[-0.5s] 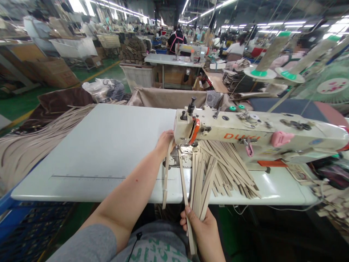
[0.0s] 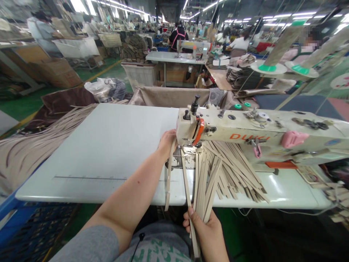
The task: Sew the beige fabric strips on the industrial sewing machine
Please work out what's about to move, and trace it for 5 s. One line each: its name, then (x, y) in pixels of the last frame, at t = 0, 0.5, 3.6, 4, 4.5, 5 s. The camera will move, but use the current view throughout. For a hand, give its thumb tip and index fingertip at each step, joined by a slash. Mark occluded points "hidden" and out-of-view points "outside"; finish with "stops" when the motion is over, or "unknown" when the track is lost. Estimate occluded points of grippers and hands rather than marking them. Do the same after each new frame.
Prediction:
bunch of beige fabric strips: (203, 191) (203, 192) (205, 194) (204, 193) (204, 193) (207, 197)
left hand: (180, 140)/(182, 138) (178, 153)/(182, 140) unknown
right hand: (188, 204)/(190, 209) (188, 204)/(190, 209) (188, 206)/(192, 210) (187, 205)/(190, 208) (187, 204)/(191, 208) (198, 212)/(192, 208)

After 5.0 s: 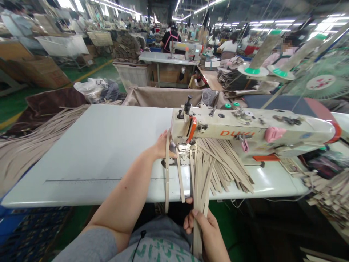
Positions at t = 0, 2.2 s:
right hand: (193, 204)/(188, 202) (188, 216)/(186, 215)

